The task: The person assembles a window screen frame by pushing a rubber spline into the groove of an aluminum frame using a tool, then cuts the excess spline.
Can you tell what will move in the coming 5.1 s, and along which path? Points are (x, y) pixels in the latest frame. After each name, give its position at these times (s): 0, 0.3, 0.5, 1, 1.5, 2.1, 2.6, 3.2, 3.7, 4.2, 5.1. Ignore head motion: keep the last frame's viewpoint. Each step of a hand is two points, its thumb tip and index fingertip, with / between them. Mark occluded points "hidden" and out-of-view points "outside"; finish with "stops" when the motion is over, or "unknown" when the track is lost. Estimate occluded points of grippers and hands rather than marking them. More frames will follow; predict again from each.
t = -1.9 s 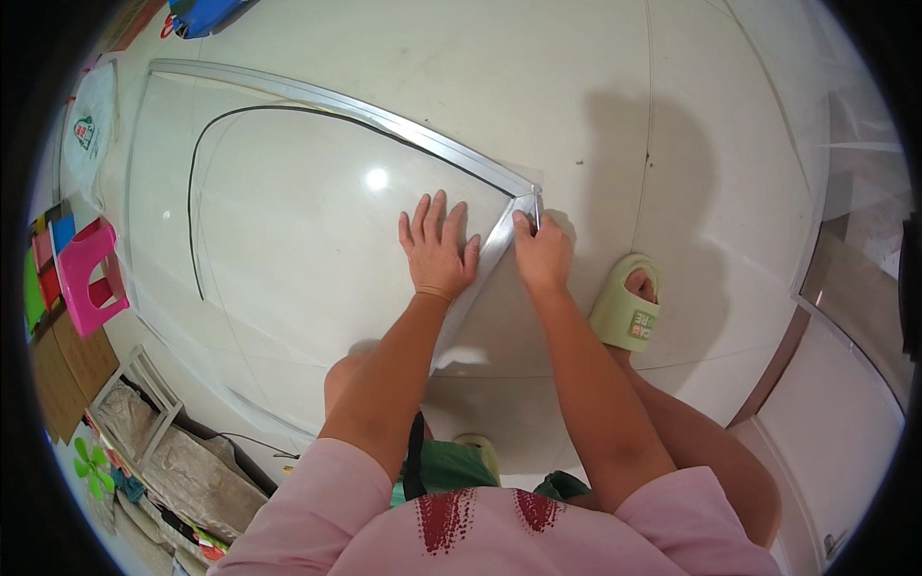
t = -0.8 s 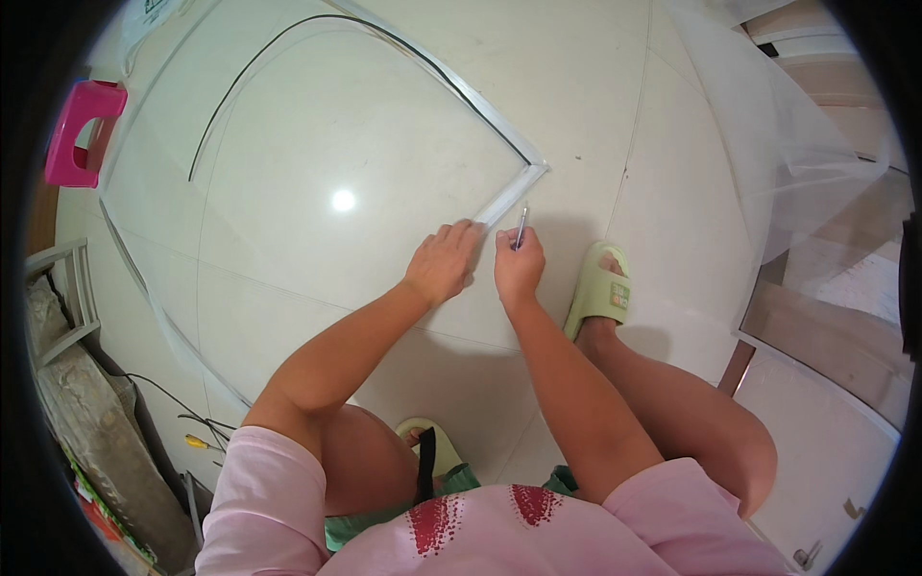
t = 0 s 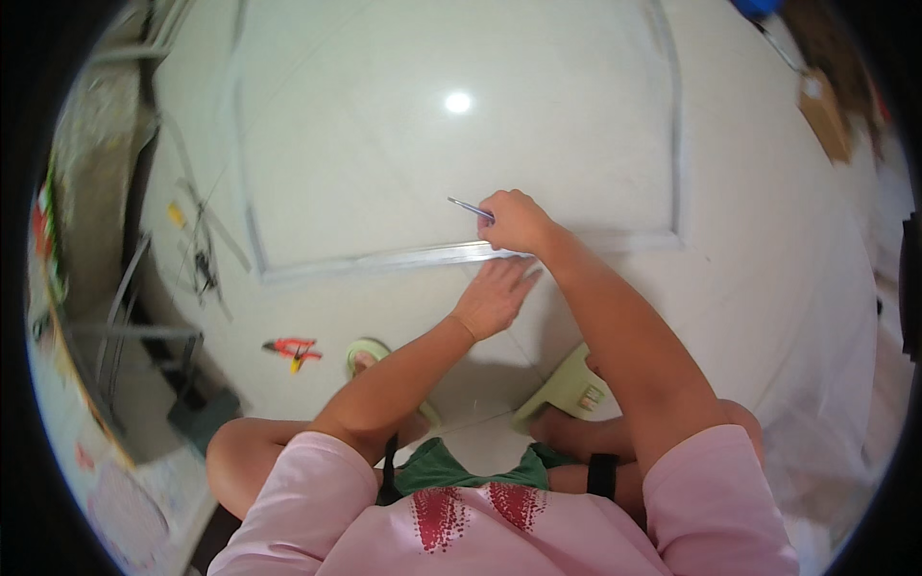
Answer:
purple-handled flat screwdriver: (478, 210) (408, 239) (409, 247) (463, 208) (395, 242) (303, 250) (300, 247) (303, 242) (298, 246) (296, 231) (317, 259)
translucent screen mesh sheet: (454, 115) (433, 132) (419, 137) (389, 124) (363, 132) (310, 145) (319, 143) (331, 137) (324, 139) (318, 141) (370, 150)
left hand: (510, 287)/(530, 262) (388, 318)/(395, 304) (346, 332)/(349, 320) (289, 317)/(291, 306) (279, 280)/(273, 270) (271, 257)/(271, 260) (273, 259)/(270, 267) (266, 255)/(264, 260) (264, 239)/(264, 253) (262, 242)/(264, 252) (275, 253)/(271, 262)
right hand: (489, 229)/(489, 231) (407, 259)/(411, 252) (406, 263)/(413, 258) (444, 218)/(474, 194) (387, 252)/(411, 214) (301, 264)/(307, 256) (299, 266)/(305, 258) (303, 261)/(311, 258) (296, 264)/(306, 262) (290, 249)/(298, 233) (322, 277)/(321, 265)

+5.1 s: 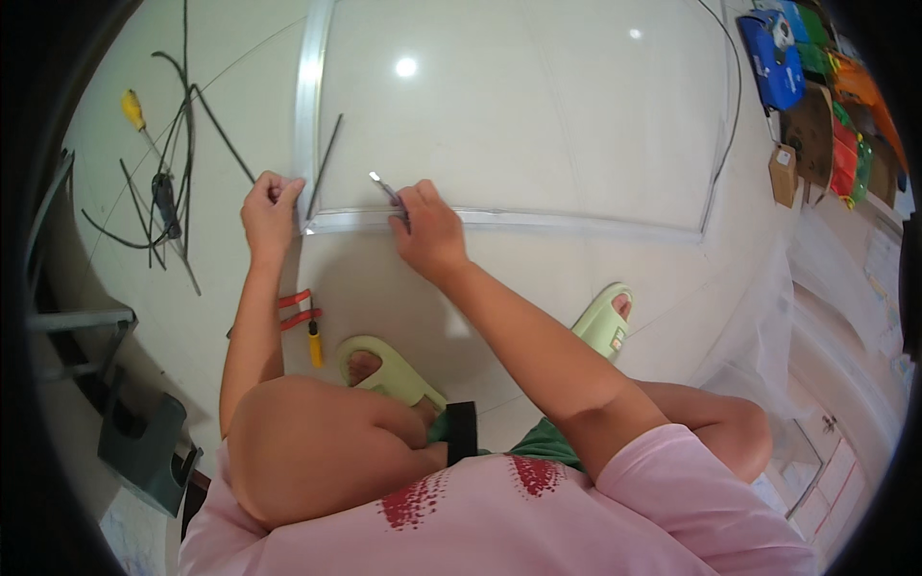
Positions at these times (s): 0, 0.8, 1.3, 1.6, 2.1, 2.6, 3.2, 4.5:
purple-handled flat screwdriver: (393, 199) (376, 196) (367, 189) (373, 185) (372, 191) (596, 262) (591, 244) (546, 210)
translucent screen mesh sheet: (526, 94) (524, 83) (518, 74) (514, 75) (521, 89) (550, 82) (576, 86) (540, 86)
left hand: (299, 182)/(287, 196) (272, 193)/(265, 207) (299, 193)/(291, 195) (279, 201)/(267, 188) (341, 209)/(340, 193) (477, 247)/(508, 231) (480, 227)/(523, 223) (475, 227)/(512, 222)
right hand: (395, 223)/(400, 208) (382, 224)/(388, 211) (365, 219)/(382, 208) (369, 219)/(388, 206) (373, 219)/(384, 211) (586, 239)/(576, 250) (581, 223)/(575, 234) (532, 212)/(543, 217)

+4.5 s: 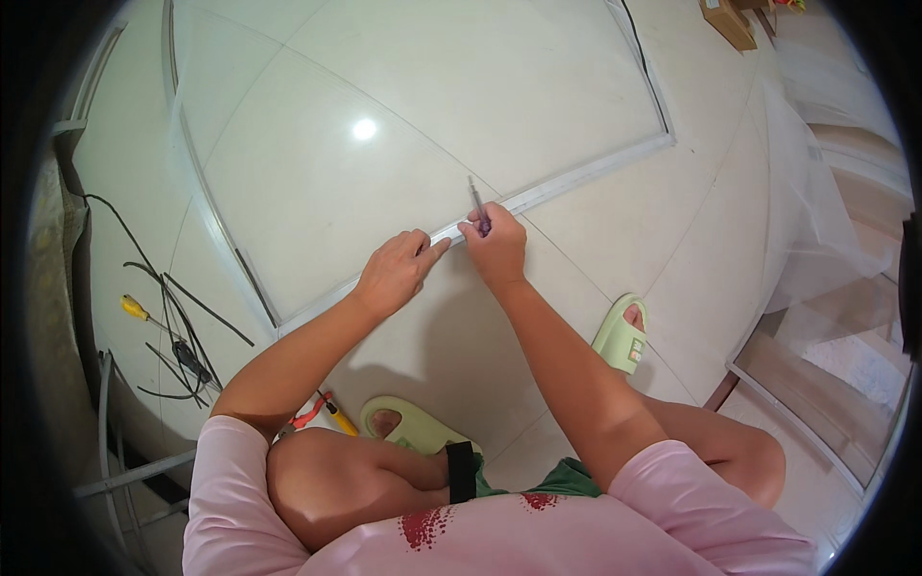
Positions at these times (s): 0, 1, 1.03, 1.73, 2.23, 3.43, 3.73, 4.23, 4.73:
purple-handled flat screwdriver: (480, 210) (670, 140) (676, 139) (676, 137) (683, 140) (547, 164) (504, 176) (398, 235) (359, 249)
translucent screen mesh sheet: (396, 108) (476, 61) (481, 62) (534, 57) (530, 54) (454, 99) (423, 102) (375, 125) (330, 131)
left hand: (420, 264)/(448, 242) (582, 190)/(603, 177) (591, 187)/(612, 173) (614, 169)/(645, 148) (614, 171)/(646, 149) (473, 268)/(491, 221) (367, 340)/(370, 318) (314, 319)/(309, 305) (266, 311)/(262, 313)
right hand: (467, 221)/(480, 219) (658, 147)/(656, 145) (662, 148)/(660, 145) (658, 139)/(662, 145) (665, 142)/(671, 148) (557, 182)/(563, 174) (512, 199)/(522, 191) (408, 254)/(419, 243) (366, 274)/(379, 262)

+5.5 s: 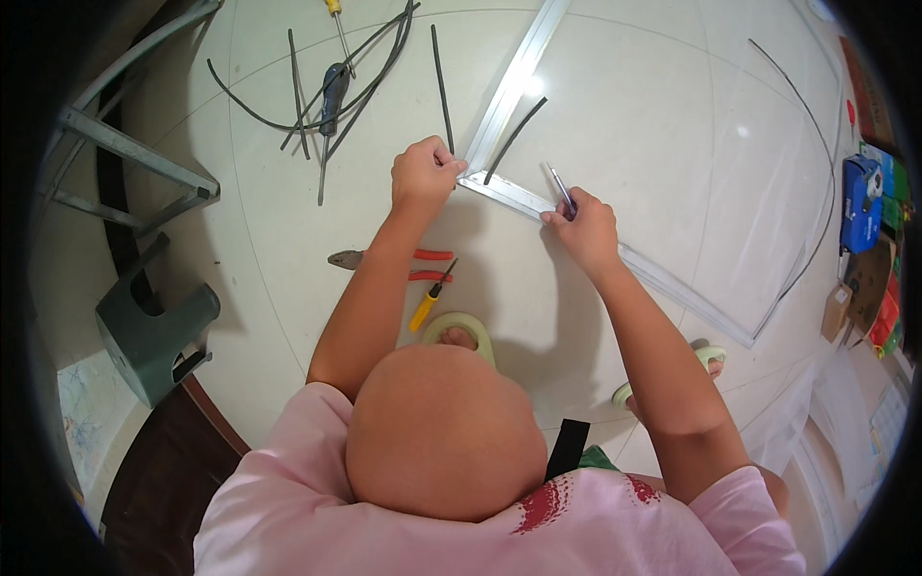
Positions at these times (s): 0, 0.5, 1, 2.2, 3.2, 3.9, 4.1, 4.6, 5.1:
purple-handled flat screwdriver: (563, 194) (566, 206) (573, 214) (551, 217) (530, 188) (541, 179) stops
translucent screen mesh sheet: (677, 144) (689, 162) (687, 166) (695, 168) (694, 152) stops
short black rubber spline: (513, 138) (513, 138) (513, 138) (513, 138) (513, 179) (527, 168) stops
straight black rubber spline offcut: (442, 91) (457, 127) (461, 128) (444, 139) (475, 115) stops
left hand: (457, 167)/(445, 172) (468, 197)/(458, 199) (470, 209)/(467, 200) (463, 217)/(460, 208) (483, 195)/(475, 191) (481, 193)/(475, 191) (478, 192)/(474, 189) (478, 203)/(474, 192) (499, 219)/(512, 191)
right hand: (547, 217)/(564, 218) (552, 232)/(571, 233) (557, 240)/(574, 242) (552, 244)/(557, 238) (509, 209)/(517, 214) (514, 193)/(521, 196) (512, 192)/(518, 196) (507, 201)/(519, 204) (507, 203)/(530, 212)

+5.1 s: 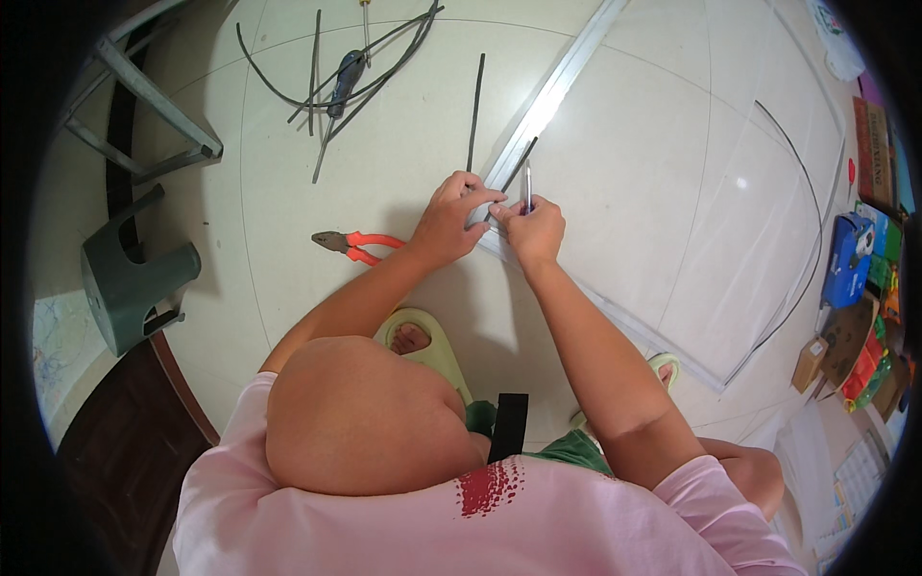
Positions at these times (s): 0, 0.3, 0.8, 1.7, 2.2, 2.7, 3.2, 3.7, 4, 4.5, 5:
purple-handled flat screwdriver: (527, 192) (530, 193) (508, 226) (499, 233) (493, 223) hidden hidden hidden hidden hidden hidden
right hand: (494, 210)/(515, 222) (504, 207)/(516, 221) (525, 238)/(516, 219) (524, 260)/(498, 223) stops

